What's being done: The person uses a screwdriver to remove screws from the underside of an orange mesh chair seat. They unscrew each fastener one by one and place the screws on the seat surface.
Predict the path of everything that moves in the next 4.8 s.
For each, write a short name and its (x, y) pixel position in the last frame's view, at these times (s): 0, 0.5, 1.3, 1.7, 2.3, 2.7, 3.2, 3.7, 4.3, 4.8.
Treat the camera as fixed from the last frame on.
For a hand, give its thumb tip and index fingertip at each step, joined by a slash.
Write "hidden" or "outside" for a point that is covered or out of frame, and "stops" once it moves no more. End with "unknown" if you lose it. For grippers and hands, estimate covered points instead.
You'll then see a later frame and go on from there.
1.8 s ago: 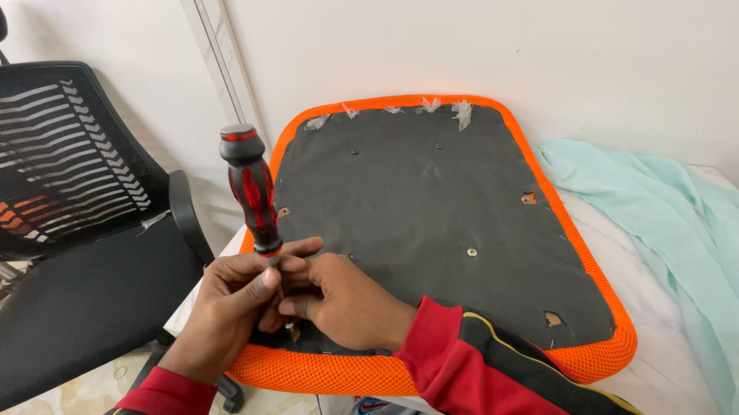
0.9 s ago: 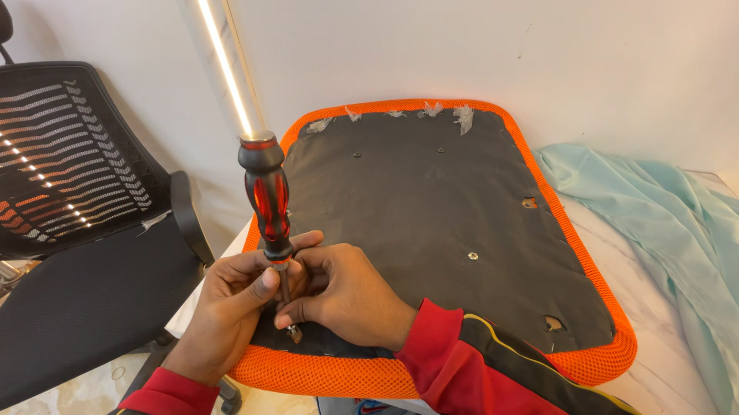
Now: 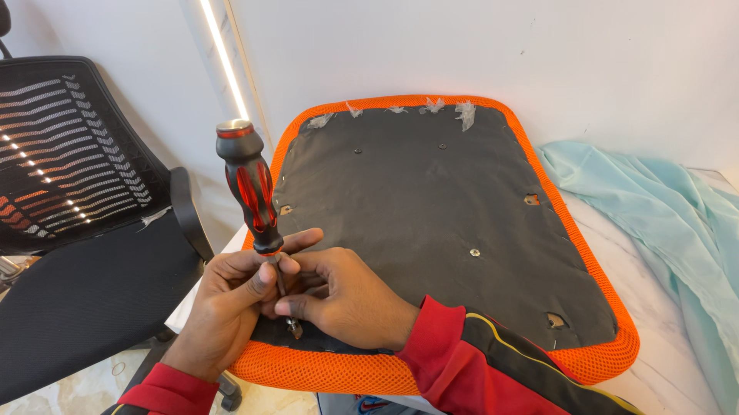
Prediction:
left hand: (271, 264)/(294, 268) (265, 263)/(291, 267) (280, 277)/(290, 267) (269, 267)/(293, 268) (263, 269)/(289, 262) (265, 259)/(294, 250) (275, 285)/(283, 276) (263, 263)/(293, 276) (262, 266)/(292, 268) (273, 284)/(279, 275)
right hand: (279, 308)/(269, 293) (287, 301)/(269, 289) (277, 315)/(277, 295) (286, 305)/(269, 301) (283, 309)/(288, 292) (289, 304)/(278, 301) stops

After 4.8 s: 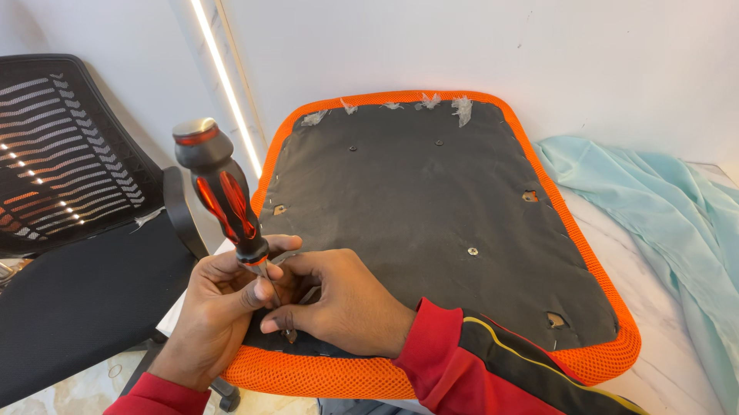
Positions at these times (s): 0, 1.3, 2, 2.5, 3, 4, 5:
red and black screwdriver: (239, 221) (283, 206) (248, 207) (251, 211) (248, 208) (249, 208) (236, 208)
left hand: (266, 283)/(272, 274) (269, 265)/(294, 252) (267, 271)/(275, 261) (273, 274)/(282, 259) (277, 269)/(288, 243) (267, 269)/(278, 266) (259, 262)/(275, 269)
right hand: (269, 322)/(266, 300) (280, 309)/(270, 296) (277, 306)/(268, 284) (282, 305)/(266, 292) (271, 308)/(275, 298) (275, 304)/(269, 286) (270, 309)/(272, 295)

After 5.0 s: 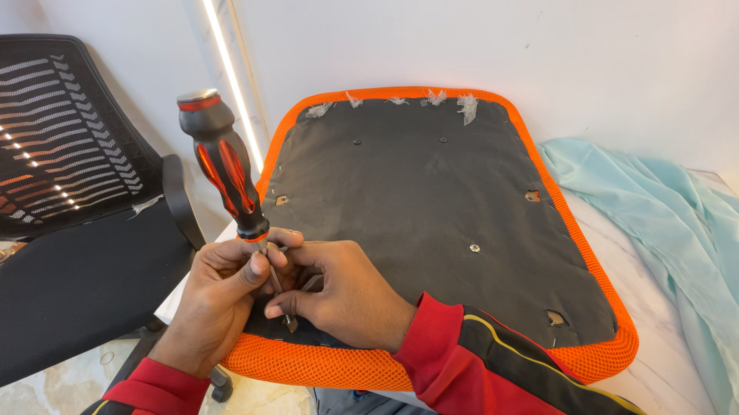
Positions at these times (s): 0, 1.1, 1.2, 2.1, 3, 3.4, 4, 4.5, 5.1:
red and black screwdriver: (240, 199) (223, 200) (218, 199) (181, 222) (257, 212) (252, 224) (250, 226) (235, 233) (234, 247)
left hand: (262, 255)/(277, 263) (259, 253)/(266, 248) (255, 247)/(265, 246) (256, 243)/(260, 244) (296, 306)/(284, 248) (297, 313)/(284, 258) (298, 301)/(293, 241) (297, 313)/(297, 242) (304, 311)/(310, 247)
right hand: (273, 303)/(274, 289) (271, 305)/(268, 294) (269, 309)/(274, 296) (276, 269)/(268, 276) (288, 254)/(296, 284) (282, 260)/(283, 288) (285, 262)/(290, 293) (280, 266)/(284, 298) (278, 280)/(285, 307)

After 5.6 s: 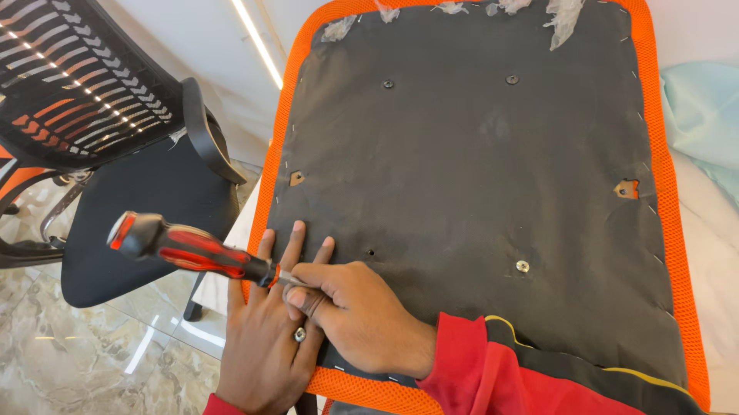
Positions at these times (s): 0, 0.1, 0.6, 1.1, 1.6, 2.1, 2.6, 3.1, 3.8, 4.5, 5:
red and black screwdriver: (234, 263) (242, 255) (228, 272) (226, 277) (231, 276) (240, 272) (292, 236) (359, 226) (385, 178) (380, 181) (376, 191)
orange mesh chair seat: (455, 189) (455, 189) (455, 189) (455, 189) (455, 189) (455, 189) (481, 188) (538, 205) (562, 208) (556, 217) (556, 217)
silver screw: (300, 334) (300, 334) (300, 334) (300, 334) (300, 334) (300, 334) (300, 334) (300, 334) (300, 334) (368, 303) (367, 316)
left hand: (320, 308)/(324, 243) (320, 308)/(328, 243) (319, 318)/(324, 255) (317, 320)/(321, 256) (313, 317)/(322, 256) (322, 322)/(328, 255) (342, 325)/(335, 251) (387, 329)/(390, 255) (392, 324)/(373, 287) (382, 318)/(365, 309) (385, 316)/(367, 306)
right hand: (293, 293)/(301, 311) (297, 289)/(303, 311) (288, 305)/(298, 330) (285, 307)/(295, 333) (285, 305)/(295, 333) (298, 304)/(303, 328) (352, 292)/(349, 316) (427, 297)/(408, 313) (366, 266)/(358, 259) (366, 276)/(362, 266) (363, 284)/(362, 271)

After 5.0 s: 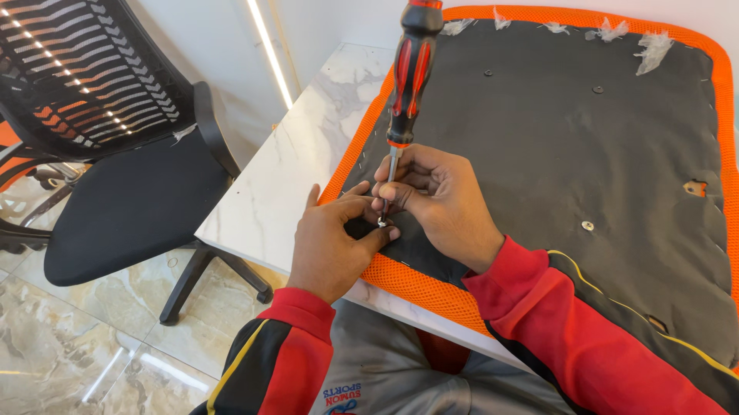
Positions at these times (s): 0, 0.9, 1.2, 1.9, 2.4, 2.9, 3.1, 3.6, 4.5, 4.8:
red and black screwdriver: (403, 112) (385, 121) (391, 120) (376, 130) (384, 124) (386, 126) (386, 126) (369, 124) (375, 127) (371, 121)
right hand: (384, 189)/(384, 179) (378, 194)/(378, 183) (378, 194)/(372, 179) (374, 200)/(369, 189) (381, 195)/(366, 181) (378, 195)/(365, 181) (374, 195)/(372, 181) (375, 195)/(364, 177) (366, 201)/(369, 189) (377, 196)/(366, 179)

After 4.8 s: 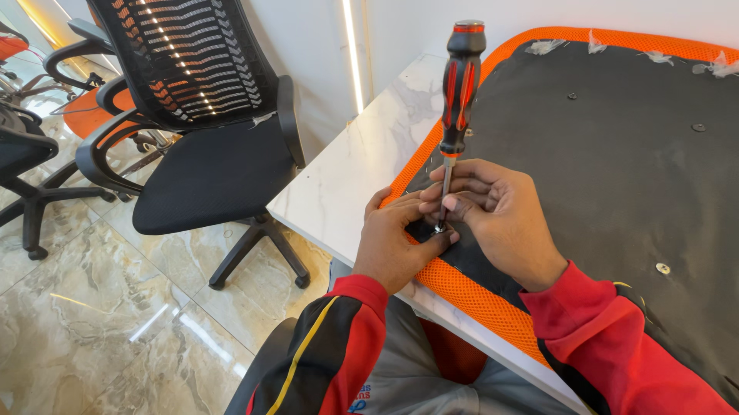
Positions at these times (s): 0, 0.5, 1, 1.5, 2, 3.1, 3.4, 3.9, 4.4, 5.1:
red and black screwdriver: (455, 123) (466, 126) (461, 135) (467, 132) (464, 136) (467, 131) (454, 138) (465, 132) (464, 130) (451, 138)

